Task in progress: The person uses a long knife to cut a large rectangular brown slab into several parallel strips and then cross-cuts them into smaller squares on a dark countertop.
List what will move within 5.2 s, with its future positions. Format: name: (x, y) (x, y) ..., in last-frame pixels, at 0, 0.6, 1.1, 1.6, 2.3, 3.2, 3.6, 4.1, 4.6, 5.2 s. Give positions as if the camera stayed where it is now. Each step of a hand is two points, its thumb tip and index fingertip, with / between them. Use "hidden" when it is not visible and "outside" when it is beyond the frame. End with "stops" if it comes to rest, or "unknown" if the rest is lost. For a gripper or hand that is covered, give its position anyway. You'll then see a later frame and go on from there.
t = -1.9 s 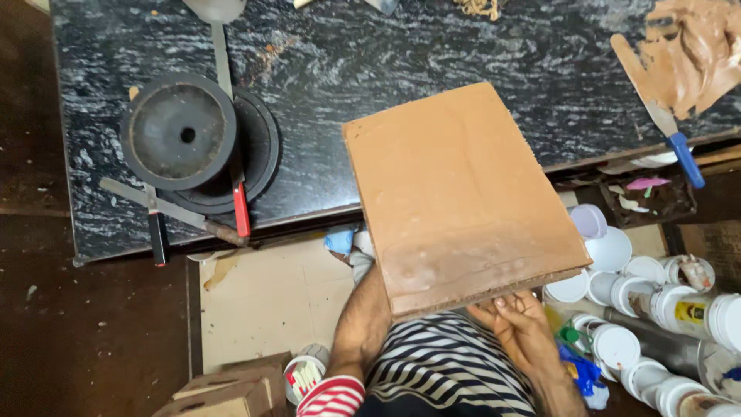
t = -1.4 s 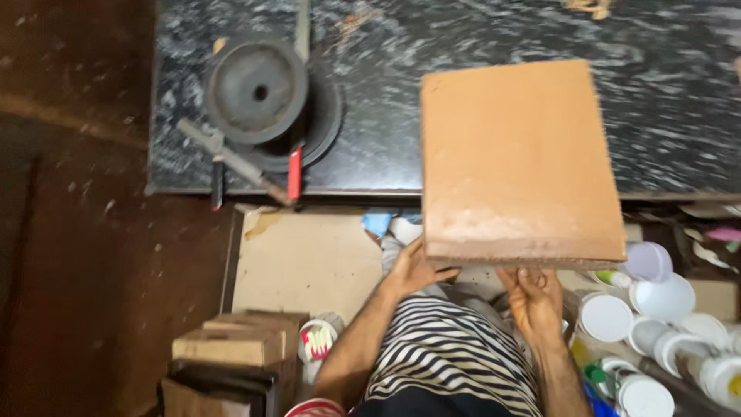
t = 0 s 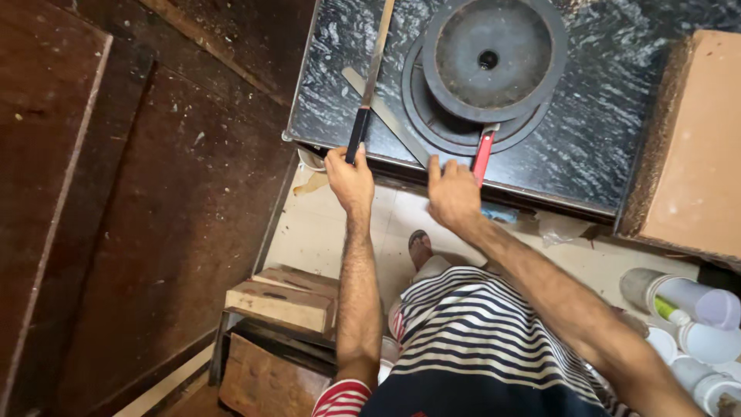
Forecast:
large rectangular brown frosted cake slab: (695, 145) (695, 145) (695, 145) (695, 145) (695, 145) (682, 138) (692, 127) (673, 132) (679, 132) (660, 132)
long round-tipped knife with dark handle: (399, 130) (632, 218) outside (671, 317) outside (684, 128) (659, 105) (646, 105) (657, 107) (684, 112)
black-handled knife with frosting on blade: (372, 79) (319, 91) stops
left hand: (362, 146)/(347, 151) (350, 186)/(334, 175) (524, 298)/(522, 285) (617, 311)/(610, 271) (467, 250)/(467, 240) (524, 251)/(525, 235) (533, 245)/(527, 233) (518, 235)/(517, 234) (525, 237)/(521, 228) (501, 236)/(503, 234)
right hand: (438, 192)/(436, 155) (585, 349)/(573, 325) outside/(733, 390) (722, 372)/(699, 340) outside (581, 226)/(593, 235) (573, 189)/(583, 202) (563, 187)/(573, 203) (569, 185)/(581, 198) (590, 187)/(601, 201)

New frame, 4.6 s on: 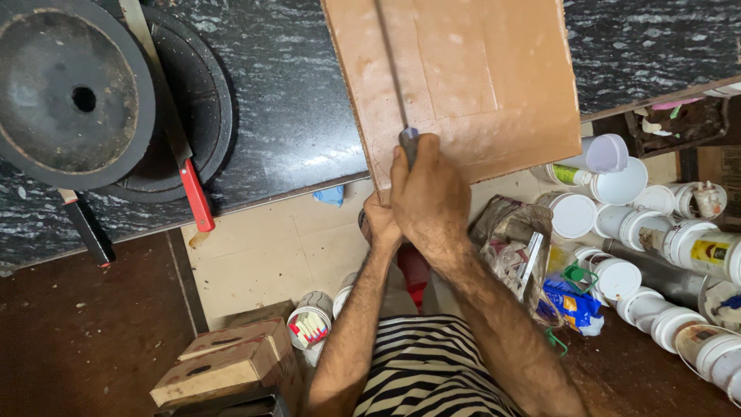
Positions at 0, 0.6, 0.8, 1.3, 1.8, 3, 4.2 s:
large rectangular brown frosted cake slab: (452, 58) (448, 55) (453, 53) (459, 39) (450, 39) (458, 58) (454, 57)
long round-tipped knife with dark handle: (391, 64) (413, 57) (426, 53) (447, 41) (469, 33) (396, 57) (384, 49)
left hand: (412, 194)/(406, 186) (396, 198)/(396, 196) (399, 197)/(395, 198) (390, 193)/(384, 187) (374, 197)/(371, 205) (414, 202)/(409, 194) (415, 208)/(407, 196)
right hand: (395, 153)/(417, 156) (417, 143)/(438, 147) (425, 138)/(445, 141) (447, 127)/(467, 132) (471, 117)/(489, 121) (402, 136)/(421, 142) (385, 107)/(407, 111)

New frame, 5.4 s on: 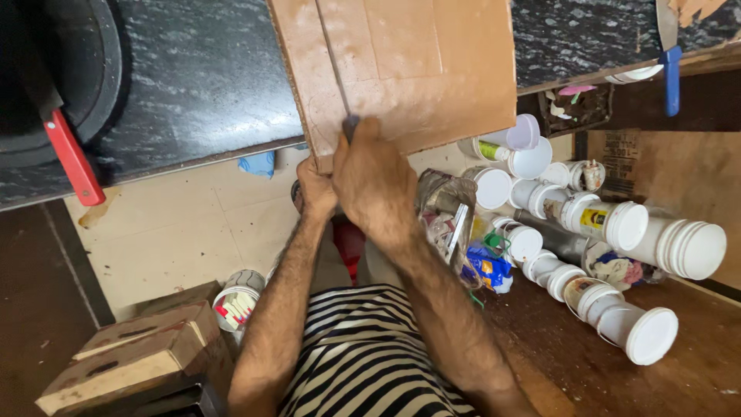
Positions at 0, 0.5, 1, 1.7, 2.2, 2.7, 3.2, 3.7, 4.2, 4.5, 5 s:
large rectangular brown frosted cake slab: (396, 41) (400, 55) (399, 70) (406, 89) (406, 98) (389, 36) (378, 12) (382, 25) (384, 25) (371, 24) (375, 25)
long round-tipped knife with dark handle: (331, 56) (338, 93) (346, 131) (353, 157) (364, 203) (418, 174) outside outside outside outside (362, 1)
left hand: (349, 160)/(344, 152) (340, 156)/(343, 151) (347, 156)/(342, 149) (341, 161)/(343, 141) (344, 152)/(341, 139) (355, 166)/(346, 146) (370, 168)/(367, 159) (364, 173)/(359, 163) (365, 173)/(359, 167) (353, 176)/(347, 167) (354, 168)/(344, 152)
right hand: (340, 136)/(357, 145) (344, 172)/(370, 171) (357, 218)/(378, 212) (361, 241)/(386, 223) (376, 295)/(393, 289) (424, 290)/(444, 281) (357, 67)/(381, 73) (354, 53)/(378, 62) (355, 49)/(379, 57) (348, 44)/(374, 50) (364, 89)/(385, 97)

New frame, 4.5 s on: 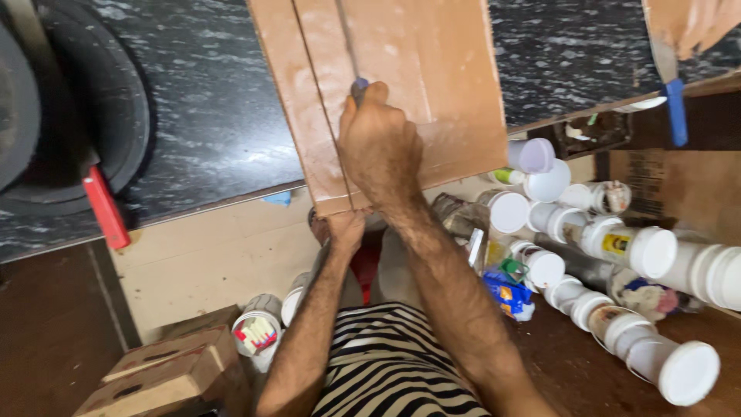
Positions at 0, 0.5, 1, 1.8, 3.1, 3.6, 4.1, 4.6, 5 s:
large rectangular brown frosted cake slab: (376, 64) (380, 65) (389, 74) (390, 109) (358, 48) (363, 54) (362, 63) (355, 64) (364, 81)
long round-tipped knife with dark handle: (347, 37) (358, 60) (368, 97) (373, 180) (445, 123) (378, 1) (373, 3) (375, 23) (385, 97)
left hand: (365, 205)/(358, 198) (365, 198)/(355, 183) (372, 190)/(365, 178) (368, 182)/(355, 171) (383, 188)/(370, 187) (384, 194)/(383, 185) (387, 201)/(381, 196) (376, 196)/(368, 187) (378, 188)/(374, 176)
right hand: (346, 100)/(371, 102) (364, 137)/(385, 142) (374, 165)/(395, 168) (382, 258)/(403, 255) (439, 254)/(454, 248) (378, 82)/(401, 91) (372, 68)/(394, 77) (374, 91)/(399, 95) (388, 177)/(415, 177)

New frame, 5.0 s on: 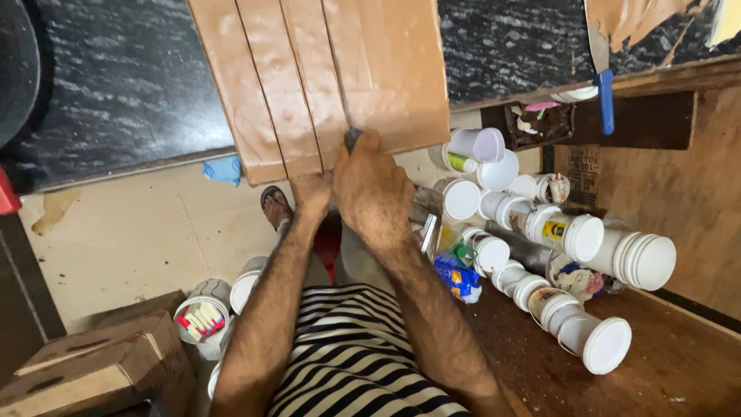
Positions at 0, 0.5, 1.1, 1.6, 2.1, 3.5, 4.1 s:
large rectangular brown frosted cake slab: (321, 52) (323, 74) (321, 78) (303, 44) (297, 30) (291, 37) (308, 74)
long round-tipped knife with dark handle: (336, 64) (342, 129) (349, 196) (428, 236) outside (352, 16) (365, 112)
left hand: (334, 168)/(330, 155) (335, 158)/(325, 148) (329, 156)/(306, 136) (329, 160)/(323, 145) (348, 165)/(338, 148) (339, 168)/(330, 154) (346, 150)/(335, 138)
right hand: (338, 150)/(367, 153) (352, 216)/(373, 219) (357, 280)/(379, 274) (419, 340)/(437, 331) (360, 79)/(381, 91) (352, 97)/(376, 106) (369, 196)/(390, 198)

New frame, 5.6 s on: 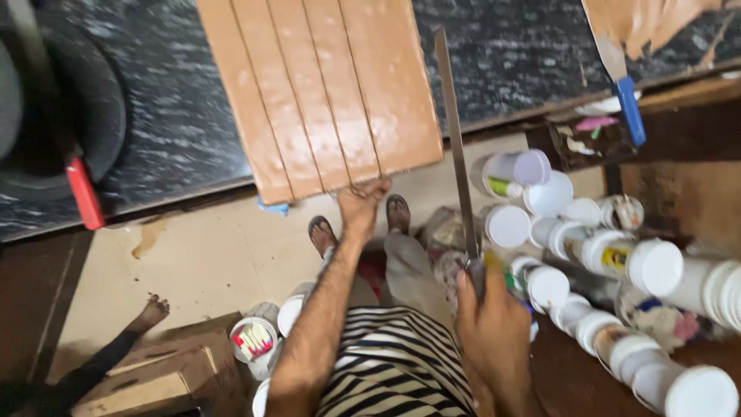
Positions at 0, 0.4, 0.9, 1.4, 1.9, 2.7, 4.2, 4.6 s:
large rectangular brown frosted cake slab: (318, 70) (318, 70) (310, 77) (305, 82) (300, 78) (306, 105) (306, 124) (311, 102)
long round-tipped knife with dark handle: (460, 168) (397, 0) outside outside (387, 11) (389, 91) (393, 179) (415, 240)
left hand: (381, 190)/(369, 191) (400, 189)/(393, 177) (395, 197)/(380, 181) (395, 198)/(383, 186) (391, 188)/(373, 172) (382, 174)/(376, 163) (374, 169)/(362, 155) (382, 166)/(368, 153)
right hand: (463, 283)/(478, 283) (394, 73)/(415, 80) (391, 52)/(411, 61) (387, 51)/(407, 59) (382, 68)/(405, 74) (391, 154)/(417, 153) (397, 243)/(418, 236) (422, 300)/(438, 293)

